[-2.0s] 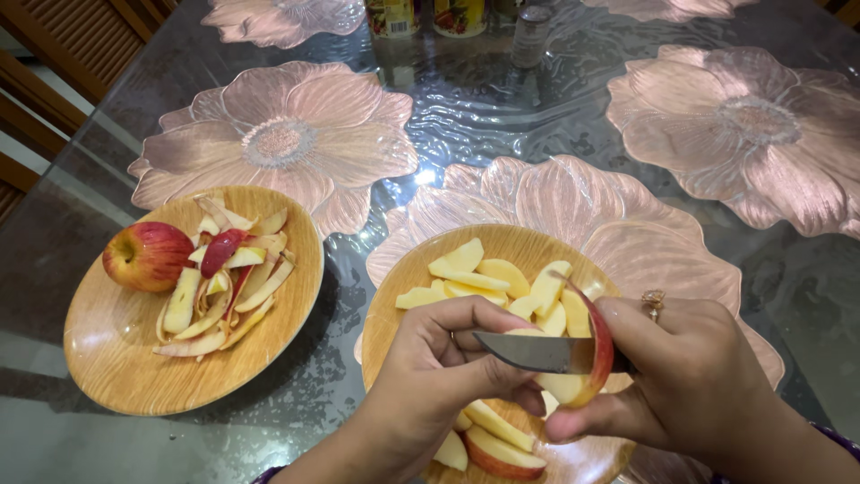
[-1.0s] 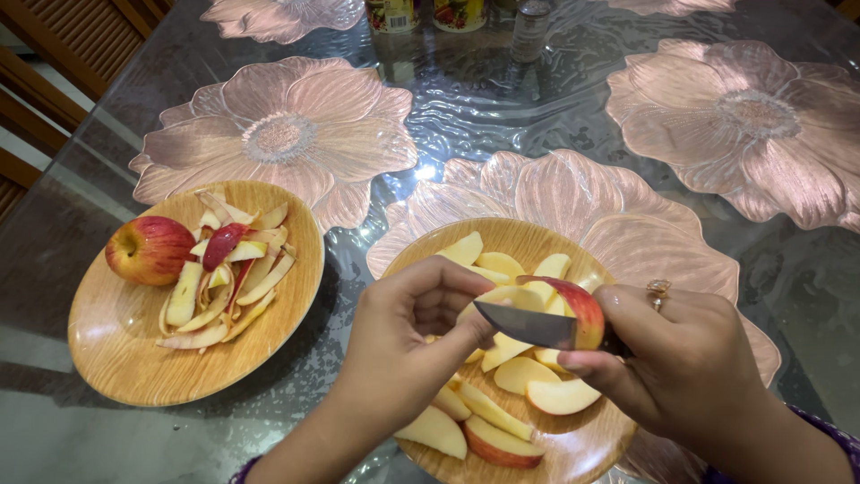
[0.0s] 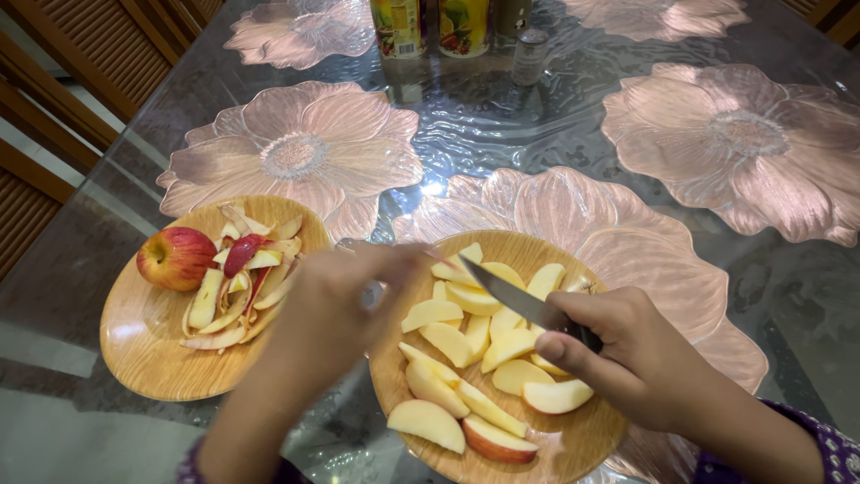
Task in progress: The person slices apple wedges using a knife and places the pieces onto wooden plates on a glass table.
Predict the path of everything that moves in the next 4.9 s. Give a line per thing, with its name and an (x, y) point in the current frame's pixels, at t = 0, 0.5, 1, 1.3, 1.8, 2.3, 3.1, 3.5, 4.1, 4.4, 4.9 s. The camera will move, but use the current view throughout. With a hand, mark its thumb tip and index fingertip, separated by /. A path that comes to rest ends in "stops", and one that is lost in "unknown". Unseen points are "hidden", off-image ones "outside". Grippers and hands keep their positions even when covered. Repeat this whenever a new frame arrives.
black-handled knife: (540, 313) (558, 271) (572, 263) (578, 259) (575, 263) (579, 262) (586, 363) (581, 369) (568, 330) (565, 333) (554, 348)
apple wedge: (499, 440) (499, 440) (499, 440) (524, 408) (521, 410) (532, 404) (525, 386) (528, 399) (527, 367) (523, 367) (525, 374)
strip of red apple peel: (427, 258) (317, 259) (221, 260) stops
left hand: (412, 277)/(421, 255) (308, 257)/(293, 220) (482, 474)/(504, 429) (511, 426)/(498, 398) (486, 439)/(478, 422) (494, 424)/(486, 408) (497, 417)/(518, 356) (504, 448)/(518, 386) (509, 412)/(525, 349) (503, 403)/(520, 350) (510, 413)/(522, 359)
right hand: (543, 342)/(559, 352) (558, 297)/(572, 307) (560, 283)/(579, 293) (562, 276)/(589, 290) (560, 277)/(590, 290) (549, 290)/(578, 284) (565, 416)/(575, 393) (566, 419)/(575, 393) (549, 389)/(575, 336) (550, 378)/(557, 346) (539, 408)/(559, 335)

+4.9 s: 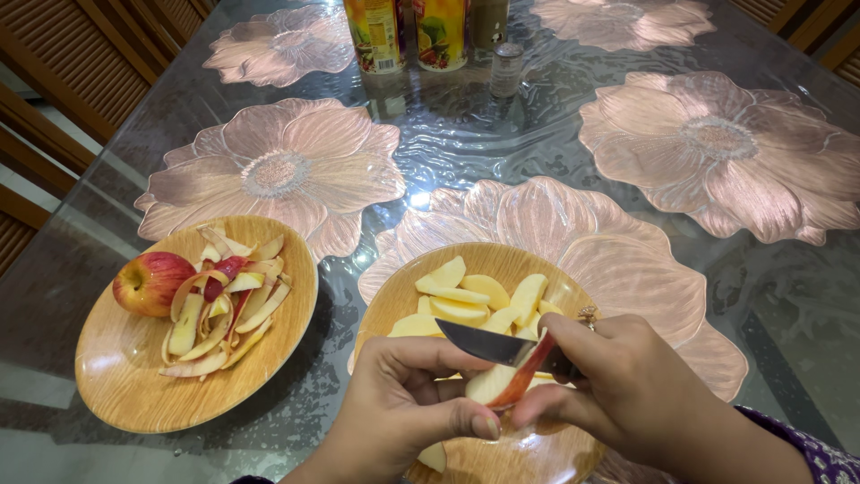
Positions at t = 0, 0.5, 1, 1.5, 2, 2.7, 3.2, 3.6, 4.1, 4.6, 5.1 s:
black-handled knife: (533, 355) (513, 360) (506, 369) (511, 393) (502, 372) (498, 361) (514, 358) (522, 353) (537, 350) (521, 339) (558, 274)
apple wedge: (505, 383) (500, 370) (506, 368) (503, 424) (504, 403) (501, 383) (514, 382) (498, 367) (491, 390) stops
strip of red apple peel: hidden (523, 354) (530, 352) (515, 392) (506, 375) (506, 353) (522, 353) (521, 330) (519, 325) (442, 315) (326, 321)
left hand: (491, 423)/(502, 368) (496, 411)/(499, 365) (488, 405)/(495, 345) (486, 409)/(499, 347) (474, 398)/(490, 355) (466, 382)/(483, 352) (479, 373)/(491, 351) (473, 368)/(483, 341) (460, 372)/(453, 341) (448, 348)/(458, 333) (324, 336)/(313, 296)
right hand: (521, 416)/(539, 342) (513, 400)/(522, 358) (517, 395)/(499, 366) outside/(527, 423) (506, 459)/(464, 358) (510, 433)/(496, 361) (518, 443)/(518, 364) (511, 395)/(526, 342) (524, 385)/(549, 343) (517, 369)/(552, 353) (538, 306)/(571, 294)

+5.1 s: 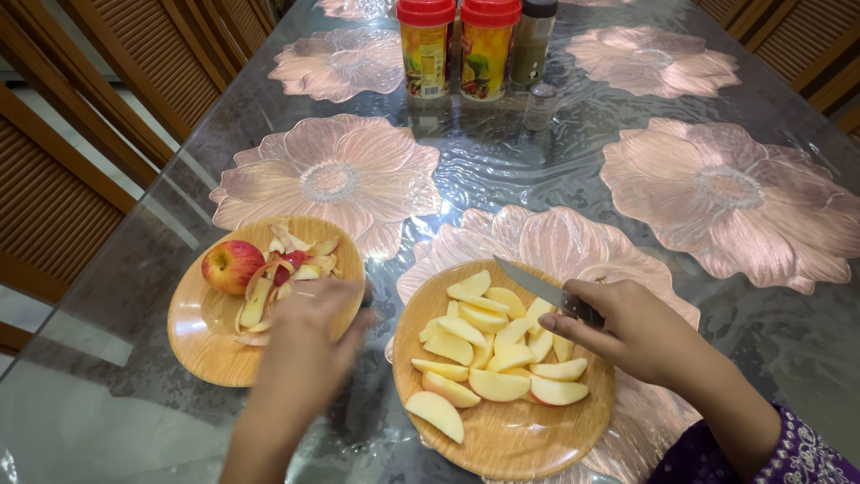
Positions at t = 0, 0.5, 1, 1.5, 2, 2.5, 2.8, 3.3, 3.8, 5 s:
black-handled knife: (562, 298) (568, 289) (562, 295) (538, 335) (546, 334) (546, 343) (553, 372) (546, 370) (534, 366) (520, 362)
apple wedge: (435, 414) (435, 414) (439, 426) (503, 390) (525, 372) (526, 377) (530, 402) (521, 393) (513, 393) (509, 377)
strip of red apple peel: (372, 315) (304, 310) stops
strip of red apple peel: hidden hidden hidden hidden hidden hidden hidden hidden (524, 380) (515, 364)
left hand: (367, 326)/(361, 294) (429, 441)/(441, 378) (422, 411)/(415, 395) (470, 381)/(480, 373) (506, 407)/(518, 373) (507, 424)/(516, 376) (501, 432)/(513, 388) (501, 426)/(506, 385) (497, 427)/(495, 387) (463, 384)/(460, 342)
right hand: (542, 323)/(571, 316) (547, 316)/(572, 299) (549, 327)/(563, 298) (537, 397)/(544, 344) (547, 363)/(552, 357) (544, 387)/(544, 369) (562, 416)/(549, 402) (547, 392)/(565, 386) (535, 403)/(559, 377) (546, 371)/(525, 389)

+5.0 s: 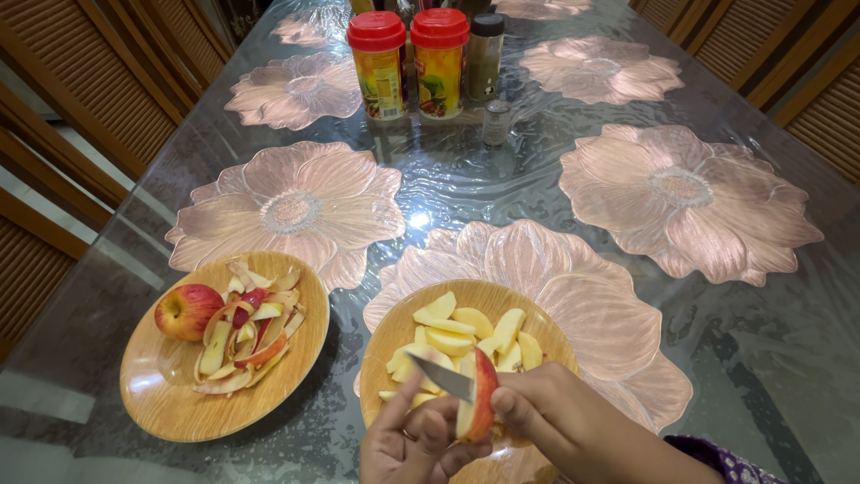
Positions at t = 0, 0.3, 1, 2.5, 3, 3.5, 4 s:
black-handled knife: (481, 393) (488, 413) (491, 414) (500, 422) (505, 360) (518, 324) (517, 322)
apple wedge: (473, 407) (478, 429) (463, 426) (473, 463) stops
strip of red apple peel: (485, 387) (491, 415) (479, 391) (485, 400) (241, 328) (237, 360) (237, 360)
left hand: (432, 417)/(428, 370) (468, 444)/(443, 379) (476, 452)/(469, 404) (461, 422)/(449, 357) (241, 358)/(220, 324) (423, 456)/(421, 409) (415, 412)/(404, 405)
right hand: (505, 401)/(489, 419) (493, 479)/(482, 437) (487, 465)/(491, 403) (496, 445)/(503, 430) (501, 379)/(522, 372) (500, 344)/(522, 334) (506, 366)/(517, 333)

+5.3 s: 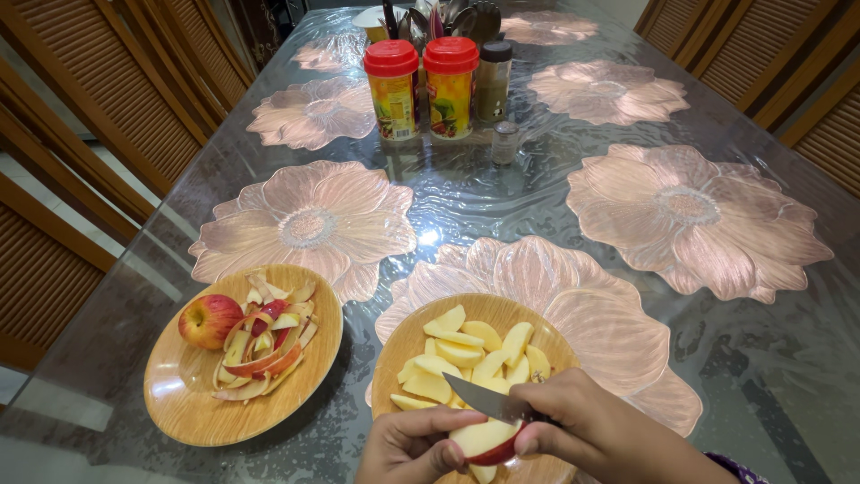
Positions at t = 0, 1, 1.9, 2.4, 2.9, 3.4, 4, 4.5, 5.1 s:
black-handled knife: (515, 409) (504, 398) (478, 413) (507, 422) (506, 441) (496, 448) (510, 418) (503, 428) (555, 337)
apple wedge: (486, 440) (484, 423) (480, 408) (494, 444) (497, 459) (479, 441) (467, 405) (472, 412) (472, 412)
strip of red apple peel: hidden (499, 411) (490, 400) (508, 424) (508, 434) (500, 434) (511, 389) (405, 371) (269, 376)
left hand: (457, 449)/(479, 421) (463, 438)/(464, 414) (452, 436)/(469, 409) (486, 452)/(468, 391) (480, 463)/(480, 424) (479, 469)/(479, 421) (467, 424)/(450, 388) (376, 398)/(392, 364) (486, 438)/(471, 402)
right hand: (520, 443)/(524, 435) (498, 450)/(524, 397) (482, 445)/(518, 414) (497, 466)/(492, 450) (499, 468)/(474, 434) outside/(485, 428) (497, 444)/(536, 411) (495, 467)/(533, 444) (531, 351)/(561, 360)

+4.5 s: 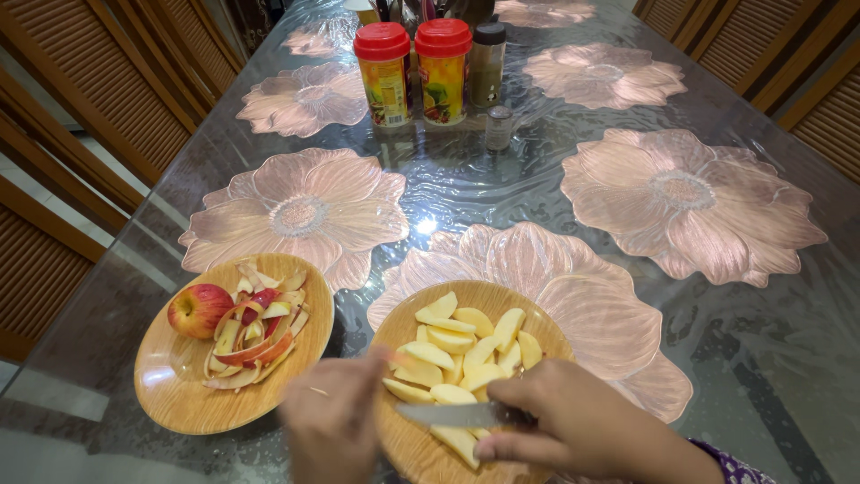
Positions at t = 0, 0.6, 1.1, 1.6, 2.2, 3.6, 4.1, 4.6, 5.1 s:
black-handled knife: (490, 414) (543, 322) (538, 324) (532, 322) (526, 359) (514, 387) (494, 393) (482, 402) (503, 397)
apple wedge: hidden (532, 408) (532, 408) (535, 395) (489, 386) (487, 414) (476, 411) (478, 388) (490, 422)
strip of red apple peel: (390, 359) (253, 365) stops
left hand: (365, 387)/(380, 353) (475, 424)/(460, 389) (517, 416)/(512, 396) (527, 415)/(514, 392) (476, 418)/(482, 375) (482, 451)/(476, 403) (475, 437)/(468, 400) (464, 413)/(461, 381) (483, 439)/(489, 375)
right hand: (481, 453)/(521, 430) (519, 337)/(550, 345) (516, 340)/(549, 346) (509, 347)/(540, 344) (512, 385)/(498, 381) (503, 438)/(525, 388) (491, 428)/(516, 389) (483, 424)/(505, 394) outside/(470, 408)

